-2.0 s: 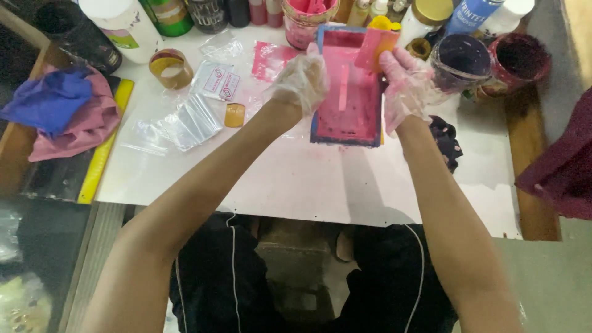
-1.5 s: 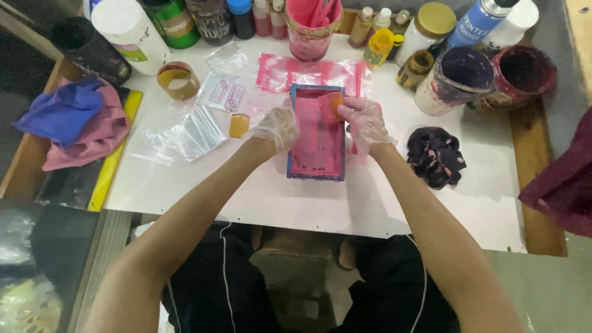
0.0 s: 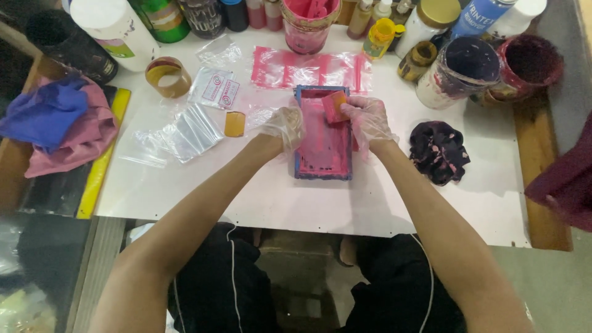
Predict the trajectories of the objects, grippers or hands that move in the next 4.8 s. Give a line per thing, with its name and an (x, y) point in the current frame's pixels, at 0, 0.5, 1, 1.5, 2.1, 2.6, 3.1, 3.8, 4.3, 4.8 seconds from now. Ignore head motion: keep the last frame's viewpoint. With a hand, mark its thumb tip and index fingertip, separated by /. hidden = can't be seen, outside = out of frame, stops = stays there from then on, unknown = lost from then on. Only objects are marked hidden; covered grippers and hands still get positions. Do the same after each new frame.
small orange squeegee with pink ink: (335, 107) (339, 110) (336, 106) (336, 106) (335, 108) (337, 100) (347, 95) (332, 108) (332, 110) (333, 103)
left hand: (304, 128)/(296, 114) (302, 131)/(296, 115) (301, 128)/(294, 109) (301, 126)/(294, 104) (307, 123)/(296, 102) (310, 120)/(291, 101) (317, 150)/(306, 100) (314, 156)/(301, 103) (311, 159)/(299, 103) (311, 158)/(306, 102)
right hand: (337, 105)/(335, 101) (341, 106)/(341, 101) (338, 100)/(338, 96) (335, 101)/(337, 96) (339, 102)/(337, 99) (341, 94)/(341, 91) (349, 92)/(353, 88) (336, 107)/(336, 105) (335, 106)/(337, 102) (337, 100)/(338, 96)

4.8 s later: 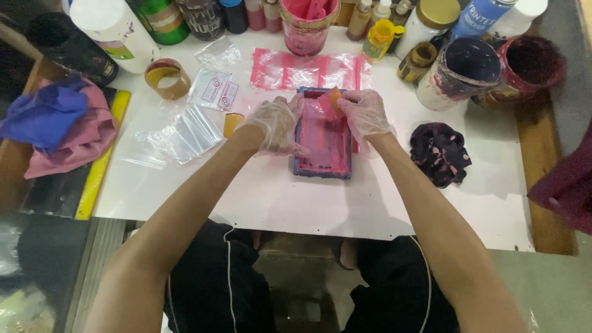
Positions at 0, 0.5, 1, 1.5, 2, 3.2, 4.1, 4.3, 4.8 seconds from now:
small orange squeegee with pink ink: (331, 104) (331, 104) (329, 108) (327, 102) (321, 104) (320, 154) (313, 126) (315, 145) (320, 146)
right hand: (335, 101)/(336, 97) (340, 103)/(339, 99) (336, 106)/(334, 103) (334, 102)/(335, 96) (325, 102)/(328, 98) (317, 166)/(320, 159) (315, 103)/(321, 106) (320, 129)/(325, 128) (319, 149)/(322, 143)

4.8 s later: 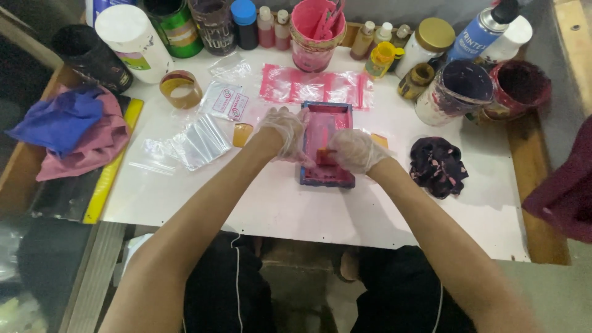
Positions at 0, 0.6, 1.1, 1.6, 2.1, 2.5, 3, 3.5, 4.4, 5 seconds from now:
small orange squeegee with pink ink: (326, 156) (319, 124) (319, 144) (325, 166) (319, 126) (318, 130) (322, 165) (322, 119) (324, 148) (320, 132)
left hand: (312, 168)/(310, 113) (304, 167)/(309, 115) (312, 170)/(310, 114) (311, 168)/(308, 115) (313, 171)/(309, 117) (312, 169)/(307, 115) (315, 168)/(309, 111) (308, 169)/(307, 119) stops
right hand: (325, 159)/(327, 154) (317, 130)/(324, 122) (322, 148)/(321, 138) (337, 162)/(330, 153) (324, 127)/(329, 120) (322, 129)/(325, 127) (325, 174)/(325, 171) (326, 125)/(330, 124) (324, 144)/(333, 152) (324, 124)/(328, 126)

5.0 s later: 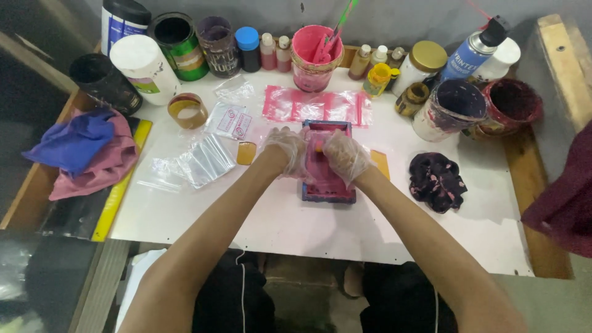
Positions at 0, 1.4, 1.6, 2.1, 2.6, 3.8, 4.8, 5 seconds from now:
small orange squeegee with pink ink: (320, 147) (321, 166) (325, 188) (329, 164) (319, 146) (335, 134) (327, 127) (327, 127)
right hand: (324, 140)/(328, 142) (324, 156)/(333, 157) (327, 186)/(333, 183) (329, 165)/(334, 157) (316, 161)/(319, 153) (334, 143)/(336, 135) (379, 144)/(377, 141) (374, 157)/(375, 153)

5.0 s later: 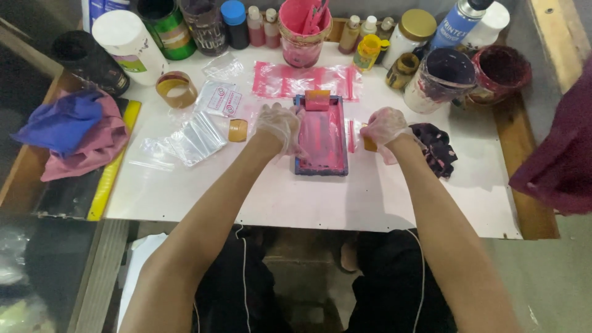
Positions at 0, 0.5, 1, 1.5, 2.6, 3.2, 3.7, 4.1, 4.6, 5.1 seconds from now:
blue screen-printing frame with pink ink: (320, 135) (319, 137) (317, 136) (298, 109) (277, 96) (319, 140) (324, 143) (338, 112) (297, 107) (281, 124)
small orange squeegee with pink ink: (317, 100) (317, 100) (317, 100) (290, 72) (258, 59) (331, 100) (332, 106) (358, 67) (322, 76) (296, 94)
left hand: (307, 158)/(304, 113) (294, 130)/(292, 123) (298, 131)/(296, 131) (273, 103)/(266, 104) (259, 96)/(254, 96) (307, 117)/(299, 124) (313, 125)/(306, 124) (311, 90)/(307, 87) (266, 99)/(265, 97) (252, 111)/(252, 113)
right hand: (366, 131)/(366, 127) (359, 135)/(366, 130) (372, 149)/(368, 135) (382, 154)/(369, 139) (376, 122)/(373, 118) (343, 92)/(341, 86) (339, 107)/(340, 104) (369, 67)/(366, 60) (332, 80)/(323, 74) (299, 94)/(299, 88)

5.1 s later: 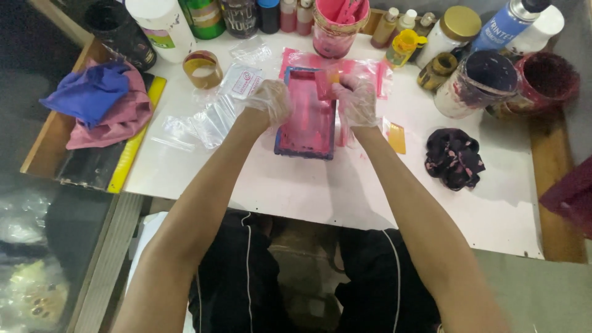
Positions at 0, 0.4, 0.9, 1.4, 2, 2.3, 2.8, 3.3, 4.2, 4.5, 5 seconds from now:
blue screen-printing frame with pink ink: (307, 114) (305, 125) (311, 126) (318, 118) (313, 116) (310, 125) stops
small orange squeegee with pink ink: (327, 84) (323, 94) (328, 98) (335, 86) (326, 90) (320, 98) (321, 100) (319, 102) (344, 86) (338, 92) (334, 94)
left hand: (279, 98)/(279, 100) (278, 108)/(277, 114) (288, 117)/(286, 119) (302, 105)/(295, 101) (300, 97)/(286, 92) (293, 95)/(283, 87) (286, 93)/(284, 91) (283, 90)/(282, 103) (299, 119)/(285, 107) stops
right hand: (329, 84)/(330, 78) (327, 92)/(328, 86) (333, 99)/(333, 94) (339, 85)/(338, 79) (330, 92)/(330, 85) (325, 99)/(326, 92) (325, 99)/(325, 93) (325, 100)/(325, 95) (350, 88)/(350, 83) (341, 89)/(341, 85) (336, 93)/(338, 89)

